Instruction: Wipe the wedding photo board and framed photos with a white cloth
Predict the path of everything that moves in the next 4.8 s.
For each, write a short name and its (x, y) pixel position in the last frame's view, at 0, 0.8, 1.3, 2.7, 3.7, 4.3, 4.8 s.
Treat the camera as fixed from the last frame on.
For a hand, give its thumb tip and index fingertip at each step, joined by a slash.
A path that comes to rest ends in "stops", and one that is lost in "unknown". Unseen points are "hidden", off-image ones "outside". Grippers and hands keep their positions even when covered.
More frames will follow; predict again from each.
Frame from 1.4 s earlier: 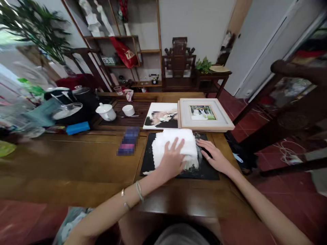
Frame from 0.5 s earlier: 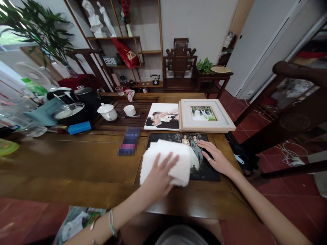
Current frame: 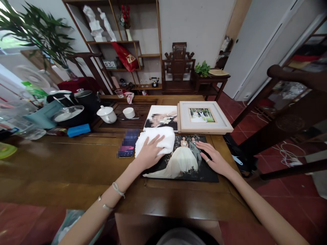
white folded cloth: (155, 142) (161, 145) (174, 160) (193, 140) (171, 177) (159, 149) (159, 148)
left hand: (163, 154)/(165, 151) (170, 158)/(171, 155) (187, 177)/(186, 171) (203, 142)/(199, 145) (175, 202)/(177, 196) (165, 166)/(167, 164) (166, 162)/(170, 158)

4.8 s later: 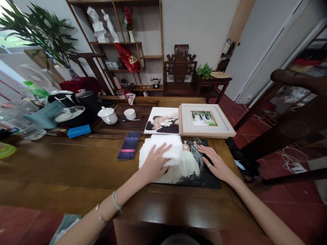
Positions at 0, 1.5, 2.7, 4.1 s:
white folded cloth: (160, 151) (164, 158) (166, 165) (163, 158)
left hand: (168, 166)/(172, 162) (169, 174)/(174, 171) (173, 186)/(175, 182) (171, 176)/(171, 173)

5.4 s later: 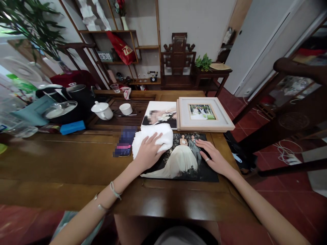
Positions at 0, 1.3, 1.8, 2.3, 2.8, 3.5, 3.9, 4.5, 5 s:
white folded cloth: (152, 140) (175, 151) (182, 167) (195, 140) (168, 144) (159, 168) (177, 164) (191, 155) (150, 156)
left hand: (165, 150)/(164, 146) (188, 164)/(186, 158) (190, 185)/(191, 179) (199, 143)/(203, 145) (168, 156)/(176, 153) (161, 187)/(165, 185) (187, 182)/(185, 179) (202, 171)/(201, 167) (151, 172)/(161, 170)
right hand: (201, 152)/(194, 145) (201, 153)/(194, 145) (201, 153)/(194, 145) (201, 153)/(195, 145) (201, 153)/(194, 144) (201, 153)/(194, 145) (201, 153)/(194, 145) (212, 143)/(207, 143) (203, 149)/(200, 145)

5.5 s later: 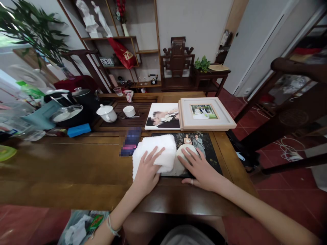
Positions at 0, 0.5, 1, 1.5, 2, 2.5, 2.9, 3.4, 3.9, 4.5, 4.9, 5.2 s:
white folded cloth: (154, 154) (151, 150) (151, 152) (154, 157) (135, 156) (128, 159) (142, 154) (155, 175) (156, 166) stops
dark wedding photo board with white back and stand: (182, 153) (184, 154) (186, 155) (188, 154) (191, 159) (202, 163) (212, 166) (196, 165) (190, 162) (186, 162) stops
left hand: (155, 170)/(166, 165) (148, 168)/(155, 168) (159, 175)/(152, 174) (158, 174)/(159, 164) (141, 169)/(136, 164) (132, 175)/(131, 174) (141, 177)/(150, 166) (171, 201)/(166, 197) (157, 189)/(157, 193) (160, 184)/(163, 182) (156, 184)/(153, 191) (158, 185)/(154, 192)
right hand: (182, 182)/(178, 157) (180, 175)/(173, 161) (183, 176)/(173, 163) (184, 177)/(173, 159) (198, 171)/(178, 160) unknown

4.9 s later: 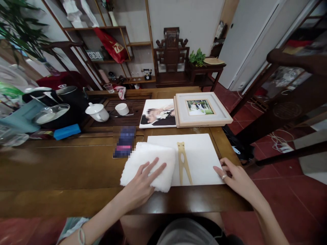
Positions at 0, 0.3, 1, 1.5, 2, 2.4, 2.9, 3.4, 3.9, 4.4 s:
white folded cloth: (150, 167) (150, 167) (148, 150) (157, 143) (157, 184) (159, 140) (156, 174) (157, 152) (157, 162) (158, 169)
left hand: (153, 185)/(150, 192) (155, 185)/(151, 193) (148, 163)/(158, 148) (166, 157)/(168, 154) (167, 203)/(166, 201) (168, 152)/(170, 149) (162, 194)/(165, 194) (165, 167)/(168, 165) (165, 176)/(169, 174) (168, 186)/(169, 183)
right hand: (216, 168)/(219, 170) (214, 165)/(219, 170) (197, 157)/(194, 145) (198, 156)/(194, 145) (202, 152)/(197, 142) stops

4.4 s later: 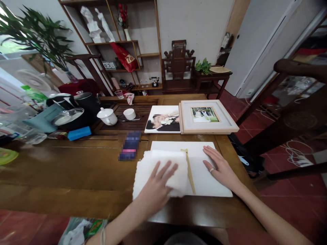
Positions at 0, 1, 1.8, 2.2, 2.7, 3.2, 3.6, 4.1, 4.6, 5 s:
white folded cloth: (161, 175) (166, 187) (168, 190) (170, 147) (194, 189) (192, 145) (191, 146) (188, 189) (194, 199) (170, 154)
left hand: (170, 193)/(171, 191) (175, 212)/(180, 208) (178, 212)/(181, 208) (184, 159)/(186, 155) (212, 208)/(206, 203) (210, 153)/(207, 149) (206, 157)/(203, 154) (205, 208)/(200, 203) (210, 214)/(209, 203) (173, 170)/(186, 166)
right hand: (205, 161)/(201, 150) (205, 162)/(201, 149) (205, 162)/(202, 149) (205, 161)/(202, 150) (211, 158)/(204, 149) (210, 165)/(204, 154) (211, 164)/(204, 153) (208, 164)/(203, 151) stops

